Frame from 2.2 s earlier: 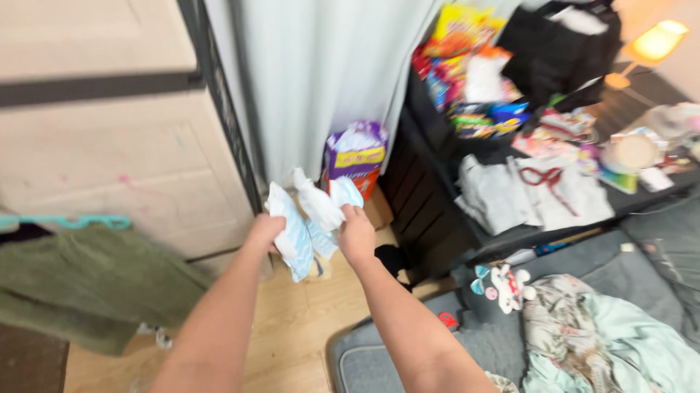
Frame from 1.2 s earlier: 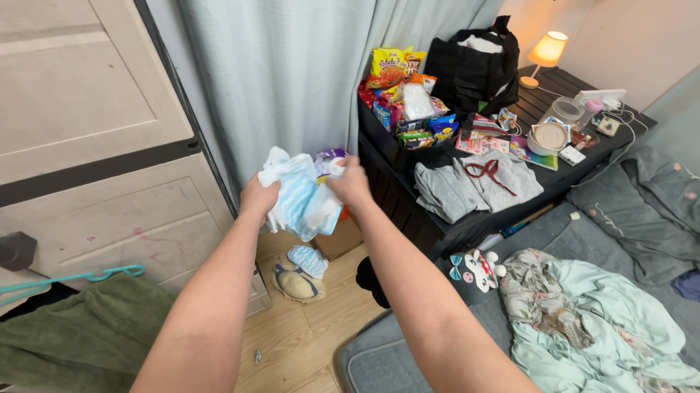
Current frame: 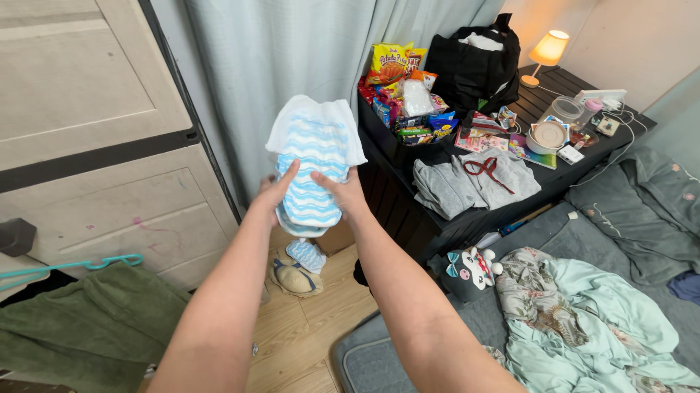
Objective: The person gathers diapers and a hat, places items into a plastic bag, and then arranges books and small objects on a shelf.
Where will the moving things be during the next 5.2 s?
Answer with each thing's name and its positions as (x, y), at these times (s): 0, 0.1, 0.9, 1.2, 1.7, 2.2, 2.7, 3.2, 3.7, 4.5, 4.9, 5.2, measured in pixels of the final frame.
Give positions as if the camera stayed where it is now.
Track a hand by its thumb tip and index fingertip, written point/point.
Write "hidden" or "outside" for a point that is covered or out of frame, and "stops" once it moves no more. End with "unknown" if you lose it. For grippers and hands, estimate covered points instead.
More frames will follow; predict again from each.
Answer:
stack of blue-and-white diapers: (313, 164) (311, 164) (317, 153) (317, 159) (335, 181) (323, 176) (309, 179) (290, 181) (270, 179) (280, 200) (306, 184) (331, 179)
left hand: (297, 165)/(273, 180) (296, 165)/(287, 185) (320, 196)/(293, 182) (314, 199)/(297, 180) (303, 197)/(293, 203) (297, 199)/(295, 199) (224, 250)/(220, 251) (192, 243)/(191, 233) (246, 177)/(263, 191) (284, 189)/(271, 176) (314, 186)/(316, 169) (310, 188)/(314, 167)
right hand: (314, 174)/(335, 156) (313, 173)/(338, 150) (309, 179)/(347, 157) (314, 175)/(354, 163) (338, 179)/(333, 179) (326, 171)/(316, 170) (306, 186)/(349, 180) (293, 193)/(337, 176) (277, 193)/(320, 168) (289, 192)/(310, 133) (325, 189)/(323, 161) (347, 179)/(348, 157)

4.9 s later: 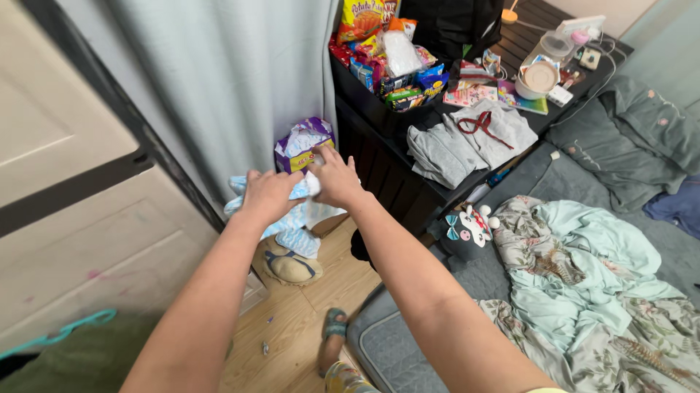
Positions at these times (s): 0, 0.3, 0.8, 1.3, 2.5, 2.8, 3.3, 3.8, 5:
stack of blue-and-white diapers: (293, 202) (316, 183) (325, 184) (330, 198) (313, 146) (325, 183) (332, 223) (330, 222) (333, 210)
left hand: (304, 202)/(301, 181) (294, 197)/(294, 171) (315, 196)/(301, 179) (318, 213)/(308, 202) (301, 151)/(292, 144) (317, 187)/(310, 177) (323, 228)/(323, 219) (319, 227)/(312, 222) (294, 226)/(290, 233)
right hand: (317, 202)/(307, 168) (338, 179)/(332, 152) (358, 169)/(350, 162) (350, 189)/(343, 181) (334, 136)/(334, 122) (343, 172)/(354, 154) (347, 219)/(356, 220) (333, 229)/(351, 216) (326, 223)/(336, 216)

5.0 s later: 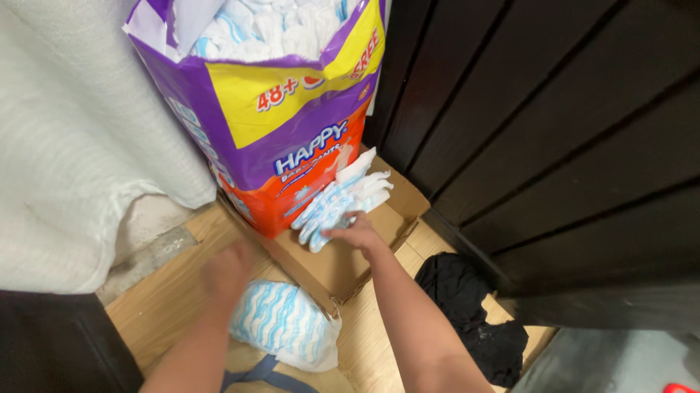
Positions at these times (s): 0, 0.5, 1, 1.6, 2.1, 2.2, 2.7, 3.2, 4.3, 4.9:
stack of blue-and-white diapers: (341, 202) (334, 206) (329, 202) (340, 189) (338, 200) (337, 203) (343, 201) (332, 202) (367, 206) (367, 206)
blue-and-white diaper: (284, 324) (284, 324) (257, 329) (339, 215) (343, 229) (338, 233) (341, 221) (326, 221) (339, 222) (339, 222)
straw hat with blue ribbon: (279, 380) (279, 380) (279, 380) (279, 380) (279, 380) (279, 380) (279, 380) (279, 380) outside (404, 302)
black cloth garment: (468, 311) (468, 311) (468, 311) (468, 311) (468, 311) (468, 311) (468, 311) (468, 311) (480, 309) (592, 301)
left hand: (247, 242)/(241, 258) (252, 317)/(240, 305) (231, 307)/(248, 284) (320, 216)/(304, 207) (321, 243)/(311, 228) (328, 252)/(308, 238) (323, 239)/(327, 231) (312, 245)/(313, 242) (300, 369)/(311, 348) (369, 287)/(366, 280)
right hand: (325, 233)/(348, 215) (330, 231)/(344, 209) (326, 224)/(339, 206) (390, 189)/(405, 190) (341, 230)/(378, 200) (347, 232)/(389, 213) (348, 214)/(381, 196) (346, 221)/(356, 203) (419, 279)/(441, 261) (504, 305)/(501, 286)

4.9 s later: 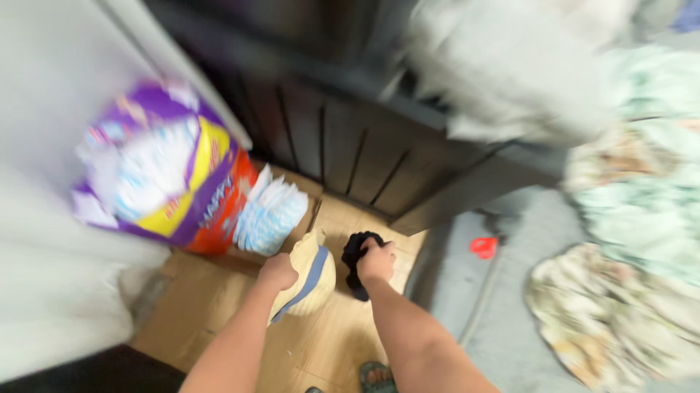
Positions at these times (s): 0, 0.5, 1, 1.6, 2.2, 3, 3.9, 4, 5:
straw hat with blue ribbon: (306, 279) (420, 391) outside hidden hidden hidden hidden hidden hidden
black cloth garment: (359, 260) outside hidden hidden hidden hidden hidden hidden hidden
left hand: (291, 275)/(290, 270) (403, 327)/(398, 321) outside unknown
right hand: (365, 259)/(362, 248) outside outside unknown

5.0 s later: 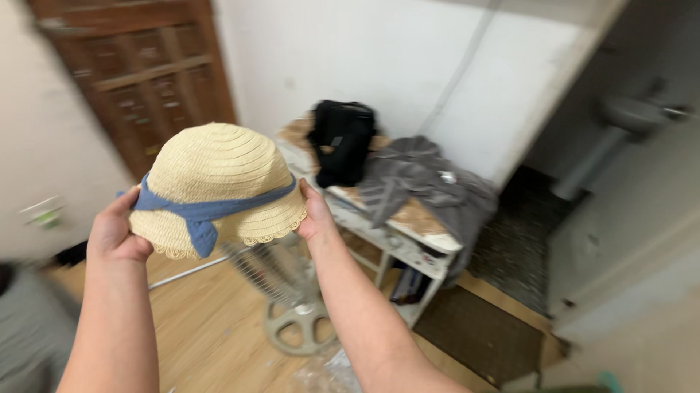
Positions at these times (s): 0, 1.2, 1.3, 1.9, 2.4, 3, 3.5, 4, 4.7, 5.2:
straw hat with blue ribbon: (217, 188) outside outside outside outside outside hidden hidden hidden hidden
left hand: (133, 188)/(151, 180) outside outside outside outside outside outside unknown
right hand: (302, 179)/(283, 177) outside outside outside outside outside unknown

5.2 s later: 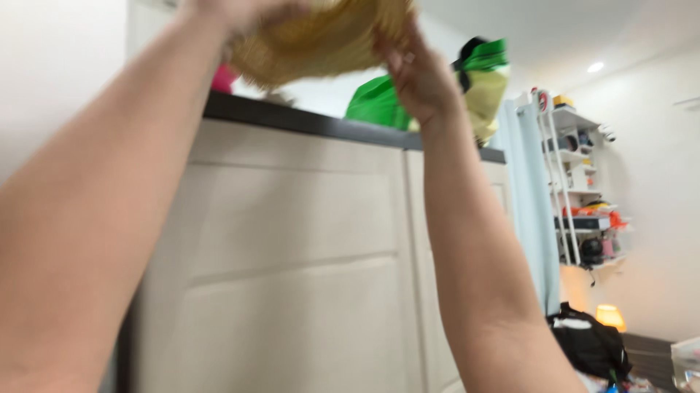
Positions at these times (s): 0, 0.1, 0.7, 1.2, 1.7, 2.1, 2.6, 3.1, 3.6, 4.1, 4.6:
straw hat with blue ribbon: (317, 38) (331, 48) (348, 78) (354, 94) (357, 105) (357, 105) hidden hidden hidden hidden hidden
left hand: (300, 24)/outside (320, 47)/(266, 16) (301, 79)/(285, 55) (335, 94)/(338, 83) (356, 127)/(344, 52) (424, 157)/(418, 94) outside/(592, 390) outside outside outside outside/(569, 383)
right hand: (416, 16)/(388, 17) (416, 38)/(388, 50) (360, 93)/(361, 72) (331, 110)/(337, 98) (337, 142)/(368, 70) (391, 179)/(438, 104) outside outside outside outside/(608, 388) outside/(608, 377)

